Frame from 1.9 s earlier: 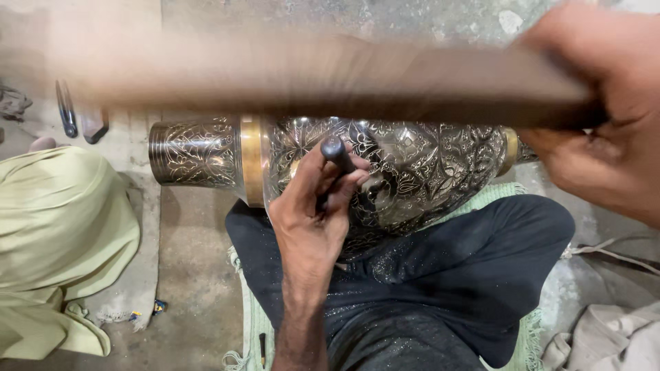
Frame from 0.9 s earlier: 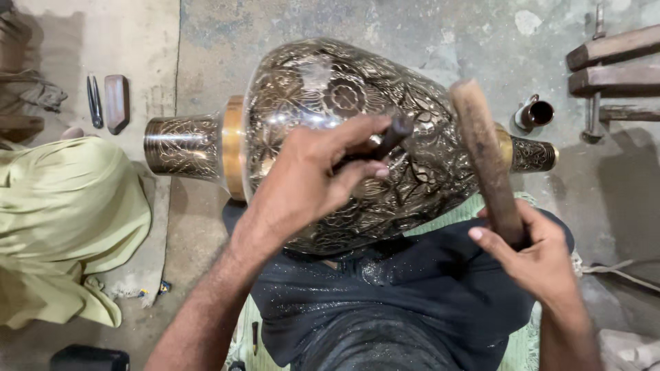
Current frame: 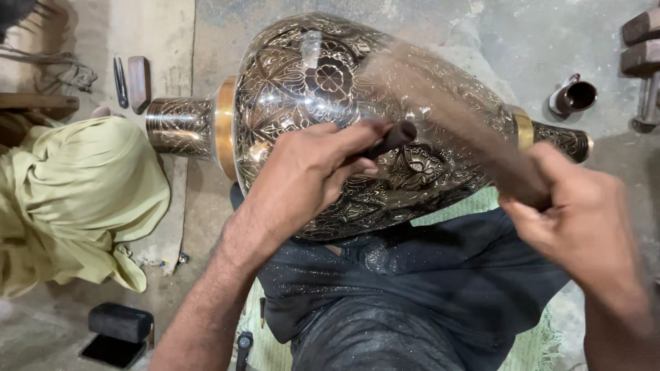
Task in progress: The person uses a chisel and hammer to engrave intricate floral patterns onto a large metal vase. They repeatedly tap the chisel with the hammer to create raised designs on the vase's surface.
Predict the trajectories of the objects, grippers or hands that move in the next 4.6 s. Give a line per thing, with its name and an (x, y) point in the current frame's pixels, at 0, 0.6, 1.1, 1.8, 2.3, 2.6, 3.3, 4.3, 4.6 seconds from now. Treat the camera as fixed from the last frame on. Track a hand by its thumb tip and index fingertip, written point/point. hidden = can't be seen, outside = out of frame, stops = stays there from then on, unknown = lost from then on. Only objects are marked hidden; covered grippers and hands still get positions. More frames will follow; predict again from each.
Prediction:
dark metal chisel: (392, 139) (405, 144) (422, 157) (421, 178) (415, 170) (408, 163) (439, 168) (439, 195) (429, 202)
wooden mallet stick: (459, 129) (474, 129) (512, 165) (572, 229) (550, 185) (550, 172) (474, 197) (570, 258) (479, 217)
left hand: (377, 160)/(385, 136) (383, 156)/(412, 135) (398, 174)/(429, 144) (385, 166)/(435, 161) (393, 177)/(429, 159) (374, 173)/(406, 152) (416, 173)/(444, 162) (416, 178)/(454, 179) (412, 190)/(439, 191)
right hand: (505, 196)/(511, 168) (480, 207)/(497, 179) (476, 222)/(501, 207) (470, 232)/(495, 229) (461, 229)/(479, 236) (484, 215)/(497, 210) (452, 254)/(463, 238) (461, 239)/(486, 245) (427, 248)/(440, 248)

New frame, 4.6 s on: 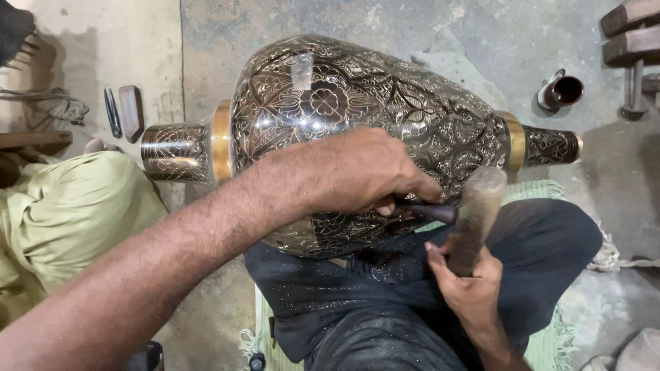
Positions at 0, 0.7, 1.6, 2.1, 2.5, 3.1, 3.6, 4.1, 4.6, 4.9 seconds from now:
dark metal chisel: (423, 210) (422, 200) (409, 178) (317, 184) (348, 197) (349, 208) (341, 207) (338, 208) (343, 204) (340, 203)
wooden mallet stick: (475, 220) (484, 209) (484, 194) (477, 209) (449, 205) (485, 222) (416, 183) (404, 184) (430, 171) (411, 193)
left hand: (405, 200)/(432, 199) (393, 200)/(435, 184) (375, 181)/(407, 169) (312, 204)/(314, 172) (330, 208)/(340, 193) (331, 211)/(339, 201) (334, 216)/(335, 200) (335, 211)/(340, 204) (338, 212)/(336, 202) (334, 208)/(333, 199)
right hand: (427, 254)/(439, 253) (439, 253)/(453, 254) (460, 246)/(476, 239) (451, 278)/(469, 242) (463, 273)/(474, 250) (467, 259)/(483, 246) (473, 245)/(481, 227) (472, 250)/(477, 230) (476, 236)/(488, 221) (470, 252)/(471, 239)

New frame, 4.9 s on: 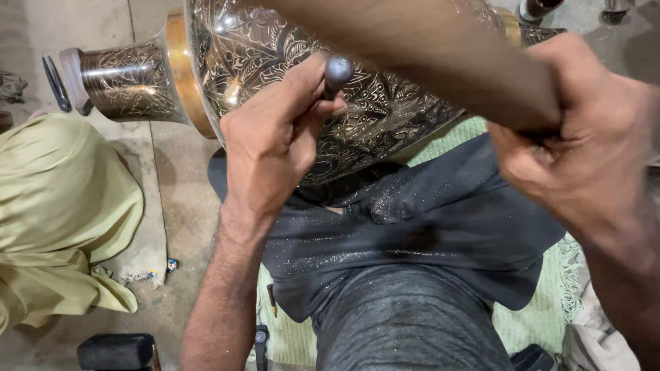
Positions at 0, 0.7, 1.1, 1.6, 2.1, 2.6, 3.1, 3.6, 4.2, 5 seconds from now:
dark metal chisel: (335, 77) (339, 67) (341, 71) (134, 66) (296, 109) (292, 113) (273, 97) hidden hidden hidden
wooden mallet stick: (423, 46) (427, 55) (452, 55) (357, 157) (434, 80) (379, 65) (297, 161) (340, 106) (296, 116) (349, 99)
left hand: (327, 94)/(326, 63) (310, 100)/(328, 54) (338, 100)/(338, 60) (205, 79)/(147, 54) (321, 111)/(297, 90) (313, 115)/(300, 102) (295, 120)/(275, 97) (295, 135)/(284, 118) (303, 131)/(300, 130) (312, 123)/(303, 127)
right hand: (506, 108)/(509, 80) (505, 113)/(518, 78) (518, 121)/(507, 84) (421, 199)/(413, 179) (472, 161)/(484, 144) (504, 123)/(521, 80) (467, 144)/(493, 99) (494, 130)/(521, 106) (497, 140)/(507, 103) (530, 94)/(518, 58)

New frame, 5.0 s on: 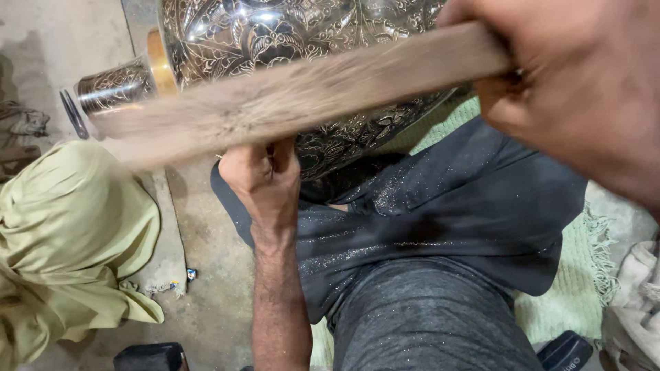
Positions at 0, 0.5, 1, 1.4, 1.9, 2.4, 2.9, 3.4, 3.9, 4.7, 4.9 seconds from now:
dark metal chisel: hidden (268, 112) (269, 114) (269, 115) (283, 94) (299, 70) (335, 85) (332, 83) (336, 84) (342, 92) (344, 93)
wooden mallet stick: (304, 95) (372, 27) (258, 100) (324, 28) (332, 101) (444, 63) (442, 75) (444, 50) (421, 45) (509, 36) (501, 35)
left hand: (286, 125)/(277, 129) (283, 110)/(269, 88) (285, 111)/(252, 90) (288, 112)/(262, 96) (281, 126)/(259, 120) (301, 96)/(295, 57) (329, 106)/(323, 57) (330, 107)/(318, 63) (318, 110)/(323, 66) (311, 119)/(329, 70) (313, 122)/(330, 69)
right hand: (472, 65)/(449, 33) (504, 58)/(495, 17) (460, 75)/(461, 49) (464, 65)/(461, 15) (484, 110)/(478, 73) (454, 153)/(474, 97) (502, 148)/(516, 122) (482, 140)/(493, 101) (477, 131)/(495, 100) (461, 121)/(469, 94) (462, 109)/(465, 69)

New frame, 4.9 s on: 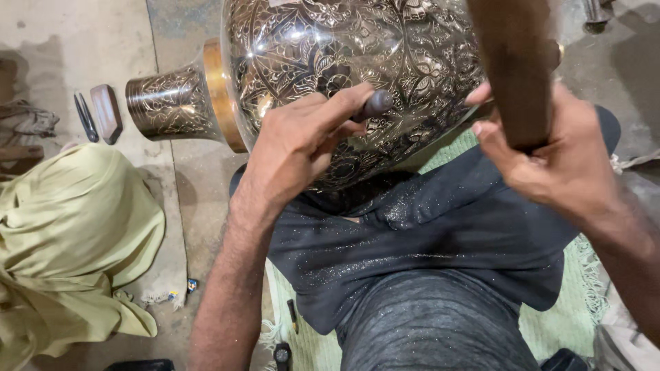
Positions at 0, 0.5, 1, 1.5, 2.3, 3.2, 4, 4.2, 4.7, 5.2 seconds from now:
dark metal chisel: (372, 106) (368, 101) (364, 95) (360, 102) (320, 54) (394, 116) (392, 121) (389, 131) stops
wooden mallet stick: (516, 67) (426, 89) (516, 55) (417, 68) (492, 78) (547, 111) (465, 121) (439, 133) (555, 163) (485, 121)
left hand: (337, 131)/(366, 83) (341, 131)/(367, 96) (343, 117)/(356, 74) (354, 120)/(359, 80) (330, 85)/(319, 36) (362, 115)/(398, 92) (364, 125)/(399, 108) (355, 126)/(397, 113) (362, 130)/(397, 115) (367, 131)/(400, 113)
right hand: (478, 127)/(482, 93) (511, 113)/(505, 87) (492, 102)/(506, 81) (508, 112)/(511, 96) (495, 144)/(513, 136) (475, 182)/(492, 163) (450, 189)/(463, 176) (452, 202)/(468, 166) (462, 184)/(483, 176) (475, 176)/(485, 160)

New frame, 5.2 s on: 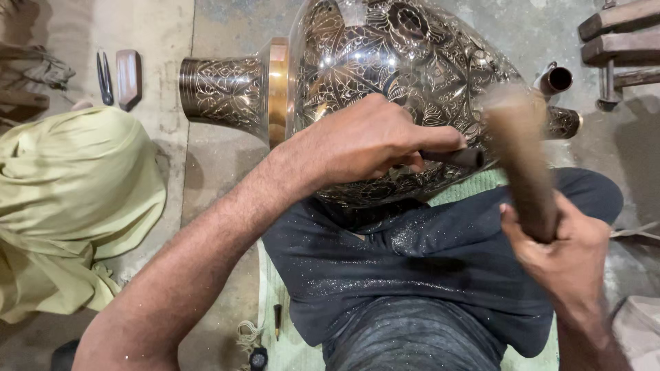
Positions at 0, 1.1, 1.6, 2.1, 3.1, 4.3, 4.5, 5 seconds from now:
dark metal chisel: (452, 157) (447, 170) (446, 170) (447, 172) (429, 136) (147, 80) (147, 99) (151, 109)
wooden mallet stick: (524, 165) (521, 169) (618, 214) (618, 238) (510, 153) (430, 263) stops
left hand: (426, 150)/(467, 142) (426, 153)/(464, 151) (421, 150)/(459, 156) (417, 152)/(457, 162) (396, 141)/(435, 123) (154, 64)/(184, 60) (153, 88)/(183, 80) (114, 120)/(170, 105)
right hand: (502, 214)/(516, 201) (494, 217)/(509, 207) (525, 205)/(548, 201) (518, 215)/(546, 214) (545, 217)/(557, 204) (602, 94)/(589, 93) (603, 72)/(592, 70) (585, 75)/(554, 96)

